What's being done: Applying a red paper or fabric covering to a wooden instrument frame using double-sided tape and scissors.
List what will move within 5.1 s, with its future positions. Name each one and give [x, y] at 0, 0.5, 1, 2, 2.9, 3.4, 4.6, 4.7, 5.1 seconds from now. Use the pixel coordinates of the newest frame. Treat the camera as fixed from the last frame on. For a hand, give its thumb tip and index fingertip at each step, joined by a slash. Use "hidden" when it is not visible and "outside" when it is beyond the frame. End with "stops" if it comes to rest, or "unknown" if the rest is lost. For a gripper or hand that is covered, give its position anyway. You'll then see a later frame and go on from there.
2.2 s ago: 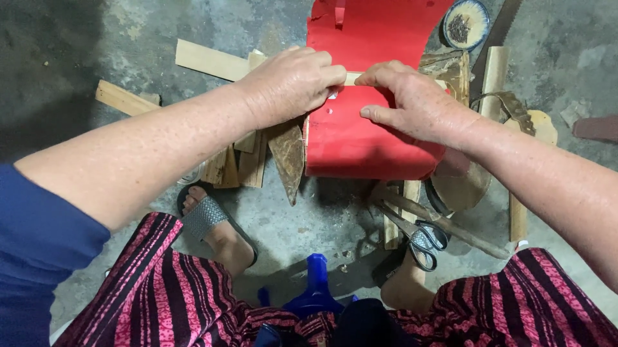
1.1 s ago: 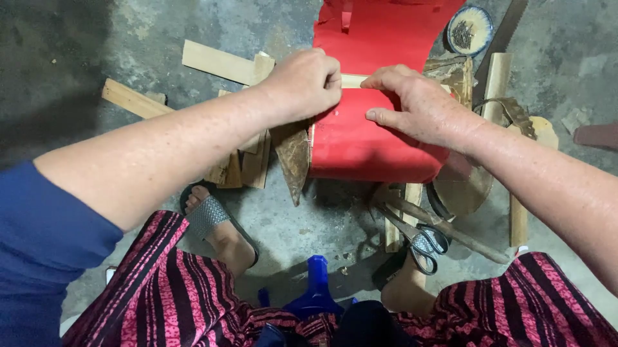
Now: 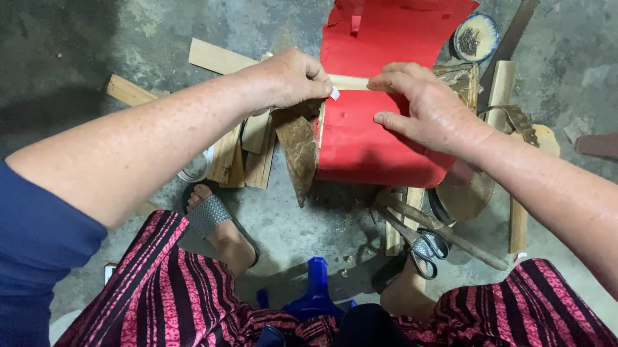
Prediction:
small white tape piece: [335, 93] [331, 93] [342, 90] hidden [369, 97] [443, 145] stops
left hand: [332, 91]/[326, 99] [329, 91]/[320, 100] [341, 87]/[334, 94] [369, 111]/[373, 113] [352, 99]/[350, 108] [351, 95]/[342, 102] [327, 88]/[332, 96] [334, 80]/[329, 93] [321, 80]/[326, 91]
right hand: [377, 118]/[370, 85] [354, 128]/[347, 92] [362, 104]/[356, 90] [378, 116]/[373, 117] [381, 112]/[370, 109] [362, 105]/[354, 98] [365, 88]/[357, 99] [367, 88]/[357, 98] [374, 86]/[361, 87]

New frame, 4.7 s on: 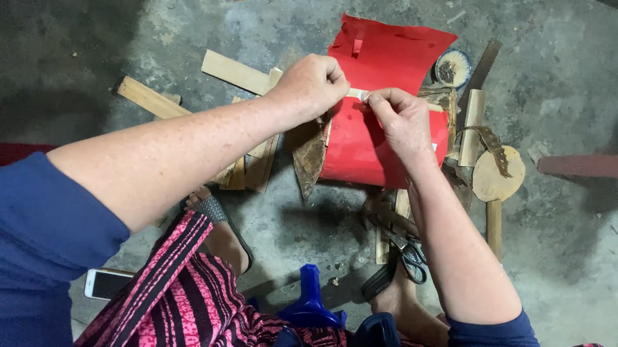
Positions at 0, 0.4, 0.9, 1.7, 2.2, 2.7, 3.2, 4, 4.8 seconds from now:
left hand: [343, 87]/[339, 97] [331, 87]/[336, 96] [259, 102]/[282, 102] [331, 120]/[339, 105] stops
right hand: [371, 95]/[362, 103] [377, 94]/[366, 94] [381, 117]/[358, 105] [372, 120]/[352, 104] [364, 121]/[355, 107] [364, 124]/[350, 102] [359, 117]/[353, 102] [358, 125]/[353, 102] [368, 118]/[349, 103]

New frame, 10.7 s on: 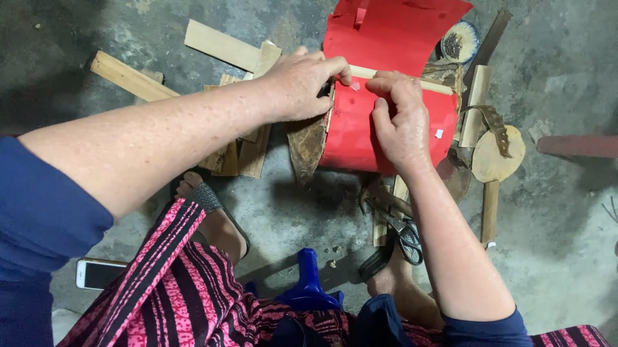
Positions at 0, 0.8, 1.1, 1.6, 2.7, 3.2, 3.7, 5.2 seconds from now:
red paper covering on wooden frame: [388, 93] [389, 93] [390, 91] [379, 91] [382, 113] [390, 115] [392, 113] [382, 113]
left hand: [327, 100]/[347, 85] [332, 97]/[353, 75] [332, 99]/[345, 71] [342, 96]/[326, 105] [338, 81]/[329, 97] [344, 88]/[327, 98] [346, 92]/[325, 93] [335, 104]/[340, 81]
right hand: [386, 104]/[370, 87] [377, 107]/[364, 99] [355, 105]/[351, 95] [401, 9]/outside [393, 103]/[385, 98] [352, 121]/[365, 89] [491, 118]/[491, 104] [363, 82]/[371, 74]

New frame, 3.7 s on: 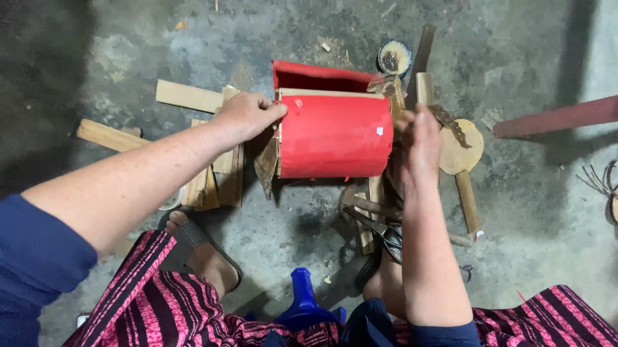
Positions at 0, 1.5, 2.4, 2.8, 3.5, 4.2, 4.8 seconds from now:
red paper covering on wooden frame: [334, 123] [330, 126] [332, 128] [333, 127] [335, 130] [335, 143] [335, 143]
roll of double-sided tape: [171, 198] [171, 198] [171, 198] [171, 198] [171, 198] [171, 198] [171, 175]
left hand: [288, 113]/[275, 117] [287, 126]/[287, 105] [285, 126]/[285, 107] [286, 122]/[284, 106] [279, 126]/[283, 95] [119, 267]/[76, 276] [172, 155]/[167, 158]
right hand: [423, 113]/[423, 102] [307, 103]/[311, 95] [290, 122]/[292, 108] [295, 115]/[296, 98] [420, 117]/[410, 110] [405, 148]/[396, 132] [335, 242]/[340, 240]

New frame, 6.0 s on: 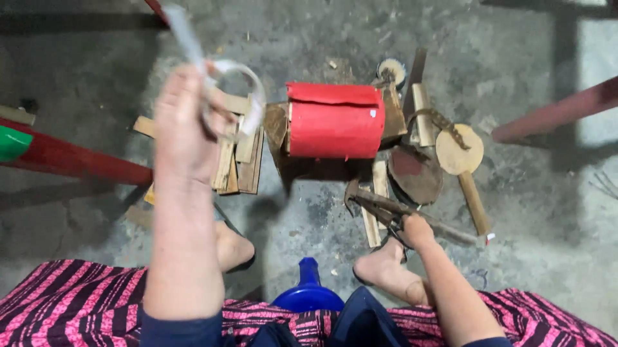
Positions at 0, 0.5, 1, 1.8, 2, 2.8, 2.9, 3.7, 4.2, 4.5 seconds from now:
roll of double-sided tape: [234, 99] [360, 193] [350, 187] [355, 203] [355, 204] [357, 208] [356, 208] [354, 207] [320, 204] [260, 192]
black-handled scissors: [394, 227] [397, 230] [457, 220] [428, 221] [427, 222] [430, 224] [429, 224] [429, 228] [433, 211] [426, 208]
small white tape piece: hidden hidden hidden hidden hidden hidden hidden [397, 179] [408, 164] [397, 167]
left hand: [200, 70]/[212, 70] [371, 167]/[377, 170] [359, 159]/[366, 166] [368, 179]/[371, 186] [370, 181]/[372, 188] [374, 184]/[376, 191] [374, 184]/[377, 191] [375, 185]/[376, 192] [310, 214]/[313, 208] [236, 186]/[233, 193]
right hand: [400, 230]/[404, 223] [396, 234]/[401, 235] [456, 256]/[458, 250] [423, 260]/[429, 240] [425, 260]/[430, 240] [431, 263]/[432, 244] [431, 262]/[432, 244] [424, 254]/[440, 249] [432, 240]/[458, 231] [422, 238]/[448, 231]

